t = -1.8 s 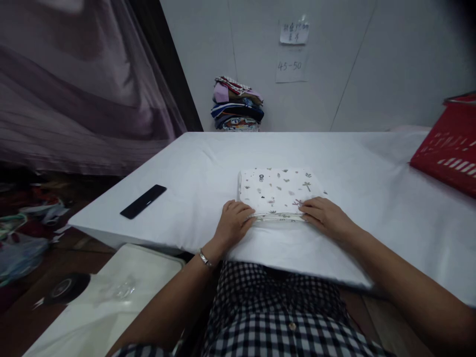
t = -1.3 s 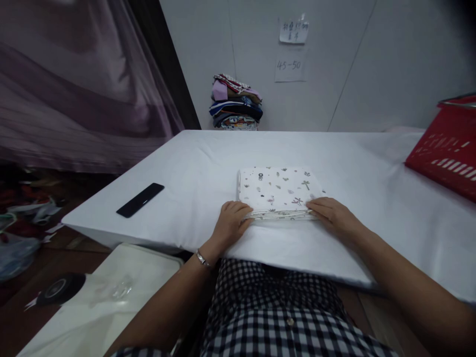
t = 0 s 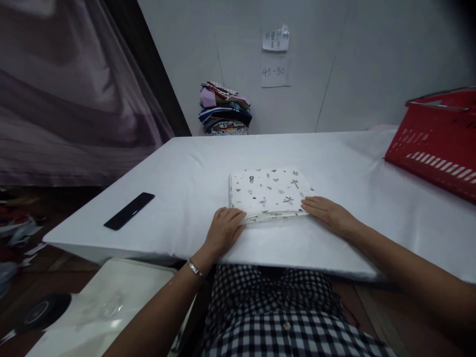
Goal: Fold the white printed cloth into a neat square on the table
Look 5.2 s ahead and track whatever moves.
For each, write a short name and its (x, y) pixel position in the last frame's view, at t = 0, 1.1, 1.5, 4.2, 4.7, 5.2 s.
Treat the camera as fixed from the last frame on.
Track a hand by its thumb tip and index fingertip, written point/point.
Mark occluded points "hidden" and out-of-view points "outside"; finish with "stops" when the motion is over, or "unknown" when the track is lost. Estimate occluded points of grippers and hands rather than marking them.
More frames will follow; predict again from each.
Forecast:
white printed cloth: (271, 194) (267, 195) (274, 195) (260, 188) (275, 191) (273, 194)
left hand: (243, 225)/(248, 216) (229, 185)/(230, 186) (233, 187)/(231, 193) (230, 186)/(231, 187) (229, 179)/(231, 184) (229, 178)/(230, 184)
right hand: (316, 214)/(301, 208) (256, 204)/(248, 193) (243, 218)/(236, 204) (248, 221)/(236, 208) (244, 219)/(237, 205) (243, 217)/(238, 205)

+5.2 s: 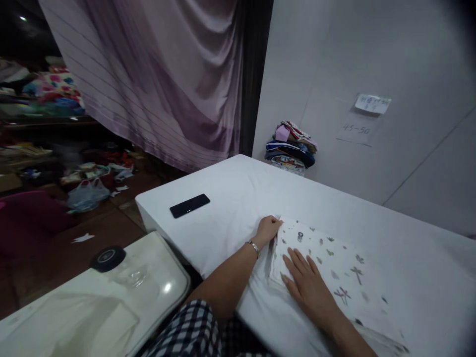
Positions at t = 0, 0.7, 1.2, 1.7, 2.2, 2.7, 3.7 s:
left hand: (282, 220)/(280, 227) (280, 239)/(277, 243) (286, 255)/(277, 258) (286, 265)/(274, 270) (277, 270)/(273, 275) (273, 273)/(273, 275) (277, 263)/(271, 260)
right hand: (286, 278)/(283, 256) (287, 277)/(281, 258) (287, 279)/(283, 257) (288, 280)/(283, 259) (278, 281)/(279, 277) (281, 277)/(276, 280) (398, 345)/(378, 324)

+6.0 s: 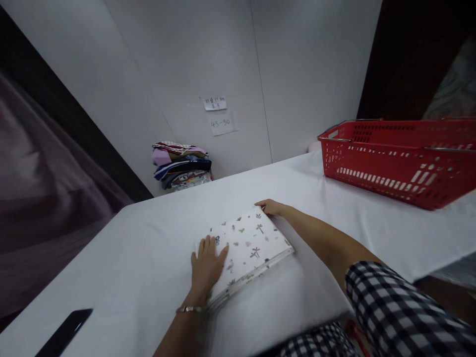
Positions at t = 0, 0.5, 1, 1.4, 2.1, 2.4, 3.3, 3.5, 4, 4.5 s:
right hand: (261, 214)/(254, 206) (261, 209)/(257, 208) (268, 223)/(278, 228) (266, 234)/(273, 230) (255, 233)/(253, 216) (247, 243)/(247, 224) unknown

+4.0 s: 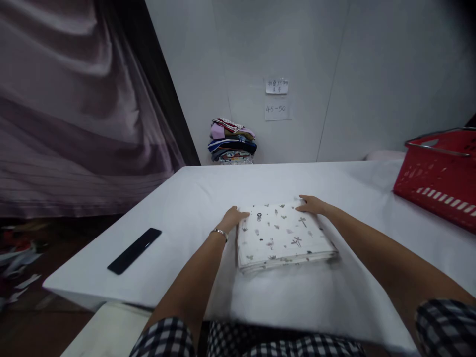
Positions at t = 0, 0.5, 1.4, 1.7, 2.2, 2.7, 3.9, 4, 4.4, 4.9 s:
white printed cloth: (281, 235) (281, 234) (275, 167) (282, 233) (284, 238) stops
left hand: (250, 215)/(239, 208) (250, 212)/(242, 211) (240, 179)/(234, 161) (239, 262)/(254, 249) (244, 268)/(256, 251) (266, 248)/(259, 230) (249, 210)/(245, 207) (249, 210)/(246, 208) (245, 210)/(245, 210) (259, 210)/(260, 209)
right hand: (296, 209)/(296, 195) (298, 205)/(301, 192) (315, 167)/(319, 139) (333, 250)/(318, 239) (335, 254)/(318, 243) (298, 255)/(289, 236) (286, 215)/(284, 207) (292, 205)/(292, 199) (292, 205)/(293, 207) (276, 214)/(274, 205)

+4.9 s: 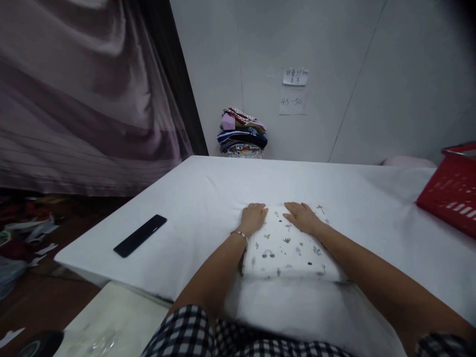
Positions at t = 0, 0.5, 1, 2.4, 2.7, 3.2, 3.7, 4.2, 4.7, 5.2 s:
left hand: (267, 208)/(267, 207) (265, 208)/(266, 210) (264, 229)/(265, 218) (254, 238)/(248, 245) (251, 239)/(247, 243) (250, 232)/(248, 234) (251, 223)/(249, 227) (251, 217)/(248, 222) (251, 216)/(248, 221) (251, 216)/(245, 217)
right hand: (285, 214)/(283, 204) (286, 214)/(285, 205) (306, 240)/(305, 225) (328, 245)/(338, 233) (329, 246)/(340, 233) (329, 246)/(339, 233) (329, 247)/(338, 234) (332, 242)/(337, 232) (322, 223)/(328, 232) (318, 225)/(325, 228)

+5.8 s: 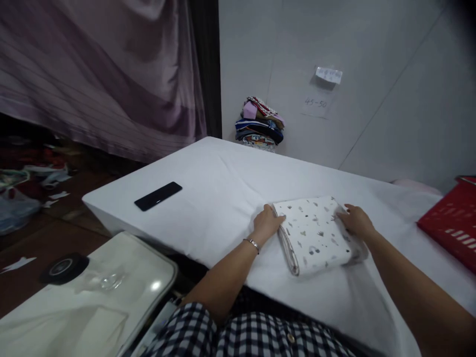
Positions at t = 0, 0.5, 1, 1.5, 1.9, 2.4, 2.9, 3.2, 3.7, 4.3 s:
white printed cloth: (315, 234) (318, 230) (317, 228) (317, 229) (316, 229) (316, 228) (313, 237) (312, 240) (312, 245) (312, 245)
left hand: (284, 218)/(272, 212) (270, 209)/(277, 202) (271, 208)/(279, 205) (271, 208)/(279, 204) (270, 209)/(278, 205) (278, 205)/(274, 204) (275, 218)/(271, 217) (282, 219)/(274, 217) (278, 216)/(273, 218) (277, 214)/(276, 210)
right hand: (337, 212)/(342, 206) (286, 249)/(289, 239) (291, 262)/(287, 244) (293, 259)/(286, 244) (288, 263)/(285, 248) (285, 262)/(284, 247) (304, 286)/(293, 269) (305, 247)/(297, 239) (289, 211)/(284, 211) (289, 210)/(281, 209)

